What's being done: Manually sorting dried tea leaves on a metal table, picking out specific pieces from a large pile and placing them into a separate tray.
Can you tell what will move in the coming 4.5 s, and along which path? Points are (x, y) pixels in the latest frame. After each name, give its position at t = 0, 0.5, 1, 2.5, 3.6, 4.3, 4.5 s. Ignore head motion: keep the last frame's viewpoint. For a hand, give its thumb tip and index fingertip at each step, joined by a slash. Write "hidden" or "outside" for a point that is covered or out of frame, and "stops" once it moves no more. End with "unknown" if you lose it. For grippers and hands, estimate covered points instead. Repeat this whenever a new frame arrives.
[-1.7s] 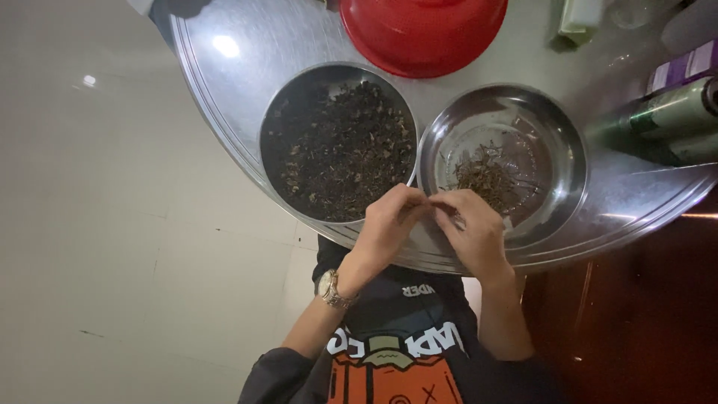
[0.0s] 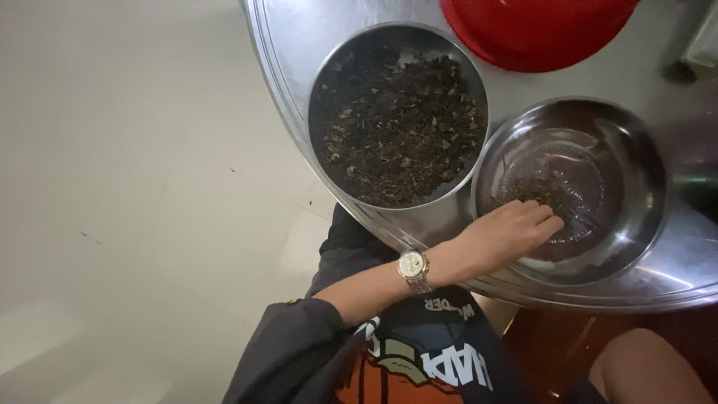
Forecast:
left hand: (534, 230)/(552, 226) (525, 235)/(551, 225) (533, 244)/(558, 228) (505, 228)/(529, 222) (356, 144)/(375, 140) (377, 145)/(375, 149) (383, 148)/(381, 156)

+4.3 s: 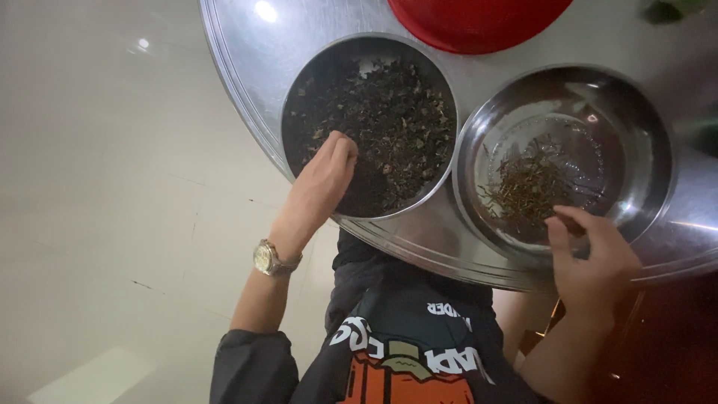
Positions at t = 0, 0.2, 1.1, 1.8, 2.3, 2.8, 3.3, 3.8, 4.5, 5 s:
dried tea leaf piece: (349, 139) (354, 140) (507, 213) (517, 226) hidden hidden hidden hidden hidden hidden
dried tea leaf piece: hidden hidden hidden hidden hidden hidden hidden (353, 107) (429, 187) (498, 232)
left hand: (353, 156)/(353, 161) (360, 159)/(359, 167) (495, 216)/(503, 215) (458, 186)/(454, 174) (369, 110)/(340, 63) (366, 129)/(360, 109) (345, 119)/(361, 115) (354, 120)/(353, 129) (430, 204)/(438, 196) (478, 242)/(488, 230)
right hand: (552, 218)/(559, 211) (542, 219)/(550, 212) (513, 218)/(508, 220) (529, 219)/(521, 226) (545, 224)/(545, 228) (544, 222)/(545, 226) (542, 223)/(543, 227) (536, 223)/(539, 227) (477, 233)/(489, 221) (503, 231)/(503, 231)

